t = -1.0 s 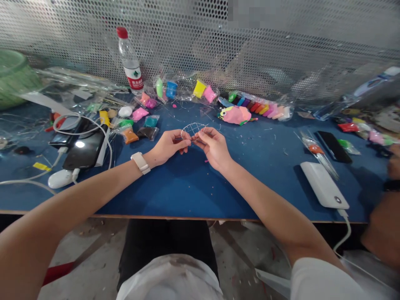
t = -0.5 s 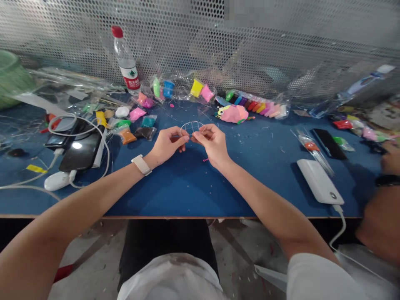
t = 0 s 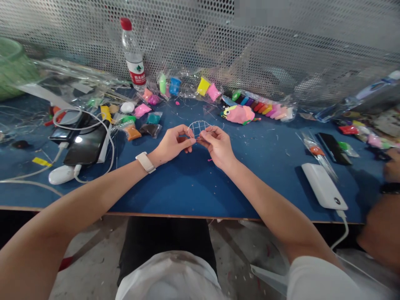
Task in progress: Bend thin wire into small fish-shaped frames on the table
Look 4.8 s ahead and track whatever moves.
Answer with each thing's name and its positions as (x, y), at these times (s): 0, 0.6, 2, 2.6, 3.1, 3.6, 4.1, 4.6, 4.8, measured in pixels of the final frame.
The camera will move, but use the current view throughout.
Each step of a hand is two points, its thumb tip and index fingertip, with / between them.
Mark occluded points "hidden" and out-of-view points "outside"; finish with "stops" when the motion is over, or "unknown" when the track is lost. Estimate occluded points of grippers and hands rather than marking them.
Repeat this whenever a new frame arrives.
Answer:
fish-shaped wire frame: (199, 129) (198, 129) (195, 126) (195, 135) (192, 139) (190, 140) (194, 144) (195, 148) (194, 149)
left hand: (200, 141)/(191, 138) (198, 138)/(190, 138) (195, 132)/(190, 136) (196, 138)/(193, 140) (202, 144)/(193, 147) (201, 142)/(192, 146) (194, 142)/(194, 131) (191, 138)/(195, 137) (194, 140)/(194, 140)
right hand: (200, 131)/(206, 132) (196, 135)/(204, 133) (203, 128)/(204, 126) (200, 131)/(200, 129) (191, 138)/(194, 135) (190, 137)/(193, 139) (193, 137)/(198, 142) (191, 138)/(196, 142) (189, 139)/(194, 142)

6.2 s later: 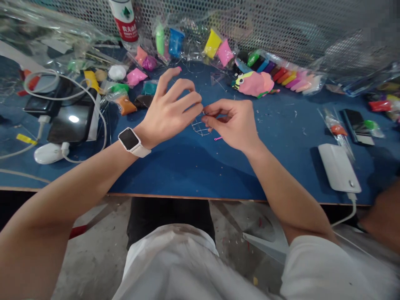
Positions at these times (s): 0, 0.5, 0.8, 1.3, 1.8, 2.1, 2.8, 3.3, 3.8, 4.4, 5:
fish-shaped wire frame: (201, 125) (203, 122) (202, 124) (202, 124) (200, 138) stops
thin curved wire strand: hidden hidden hidden hidden hidden hidden hidden hidden (218, 79) (205, 114) (200, 121)
left hand: (199, 103)/(198, 114) (198, 114)/(196, 115) (200, 106)/(199, 113) (199, 109)/(200, 113) (190, 129)/(187, 130) (185, 115)/(179, 116) (193, 123)/(193, 127) (194, 128)/(185, 132) (194, 128)/(184, 132) (197, 117)/(200, 117) (193, 122)/(193, 125)
right hand: (195, 119)/(204, 113) (196, 120)/(205, 106) (196, 117)/(204, 105) (196, 116)/(201, 104) (193, 132)/(194, 132) (193, 128)/(193, 126) (221, 103)/(223, 95) (218, 82)/(218, 83) (223, 78)/(219, 83) (209, 116)/(203, 120) (210, 120)/(202, 125)

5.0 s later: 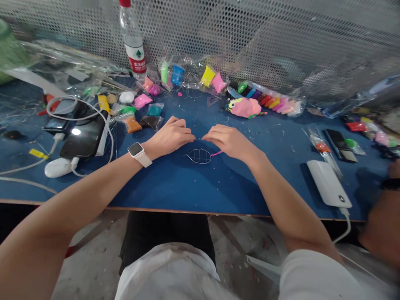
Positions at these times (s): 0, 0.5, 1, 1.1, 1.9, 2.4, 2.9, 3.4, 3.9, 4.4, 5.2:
left hand: (193, 139)/(192, 142) (190, 142)/(188, 145) (188, 140)/(187, 141) (188, 139)/(187, 141) (184, 130)/(183, 133) (190, 134)/(193, 135) (190, 139)/(194, 140) (189, 139)/(190, 143) (191, 140)/(190, 141) (191, 143)/(190, 143) (189, 140)/(189, 141)
right hand: (207, 139)/(200, 142) (208, 141)/(201, 145) (208, 143)/(203, 146) (209, 143)/(202, 145) (210, 138)/(207, 139) (205, 137)/(199, 140) (206, 140)/(200, 144) (206, 141)/(200, 144) (204, 141)/(197, 143) (207, 140)/(200, 145) (219, 135)/(218, 142)

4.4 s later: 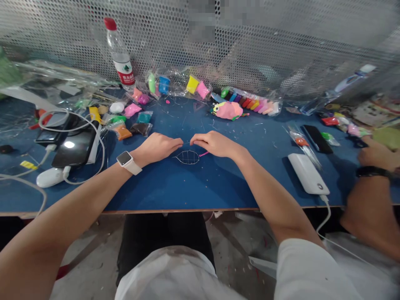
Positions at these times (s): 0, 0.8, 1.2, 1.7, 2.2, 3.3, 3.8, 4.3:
thin curved wire strand: (187, 142) (193, 139) (190, 132) (190, 135) (195, 137) (197, 112) hidden hidden
left hand: (180, 146)/(179, 146) (178, 143)/(178, 144) (175, 138)/(175, 140) (176, 139)/(176, 141) (182, 143)/(184, 144) (165, 128)/(164, 129) (154, 128)/(146, 127) (153, 129)/(146, 126)
right hand: (194, 142)/(189, 147) (205, 137)/(206, 143) (210, 123)/(208, 127) (201, 135)/(200, 137) (210, 131)/(207, 135) (214, 115)/(211, 121) (198, 122)/(198, 116) (149, 115)/(146, 115)

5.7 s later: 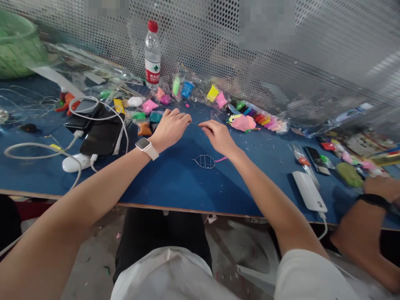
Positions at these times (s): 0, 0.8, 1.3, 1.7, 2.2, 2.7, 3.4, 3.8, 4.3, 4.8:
thin wire strand: (195, 124) (205, 147) (208, 152) (208, 159) (206, 159) (208, 157) (210, 154) (211, 156) (218, 150) (216, 155)
left hand: (187, 122)/(189, 125) (197, 140)/(194, 148) (200, 148)/(195, 152) (198, 154)/(193, 158) (196, 155)/(191, 159) (200, 158)/(196, 158) (204, 154)/(201, 159) (209, 155)/(203, 161) (210, 151)/(208, 157) (214, 154)/(211, 160)
right hand: (203, 128)/(196, 128) (216, 148)/(206, 152) (219, 150)/(214, 155) (218, 160)/(218, 165) (215, 161)/(216, 164) (215, 157)/(214, 159) (216, 155)/(214, 158) (212, 155)/(214, 158) (226, 147)/(223, 147) (218, 153)/(220, 153)

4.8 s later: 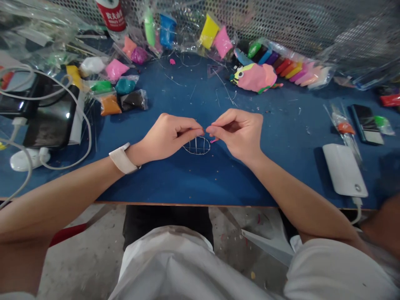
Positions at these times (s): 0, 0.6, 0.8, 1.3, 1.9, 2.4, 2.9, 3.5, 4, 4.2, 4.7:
fish-shaped wire frame: (197, 145) (197, 145) (197, 145) (197, 145) (197, 145) (197, 145) (197, 145) (192, 149) (187, 134) (185, 125) (197, 127)
pink plastic sculpting tool: (215, 141) (215, 141) (215, 141) (215, 141) (215, 141) (215, 141) (215, 141) (229, 132) (220, 136) stops
thin wire strand: (205, 132) (207, 135) (207, 130) (209, 115) (204, 125) (206, 114) hidden hidden hidden hidden (205, 117)
left hand: (202, 131)/(200, 139) (203, 135)/(199, 143) (199, 131)/(195, 138) (197, 121)/(196, 129) (196, 127)/(195, 134) (193, 120)/(191, 133) (193, 139)/(198, 131) (189, 137)/(188, 139) (184, 122)/(187, 124) (187, 113)/(184, 116) (200, 117)/(194, 119)
right hand: (202, 131)/(212, 128) (212, 138)/(223, 132) (215, 132)/(228, 129) (217, 110)/(219, 115) (210, 117)/(202, 121) (228, 102)/(215, 106) (231, 106)/(220, 113) (218, 114)/(221, 120) (217, 121)/(205, 130) (212, 119)/(208, 131) (223, 108)/(210, 114)

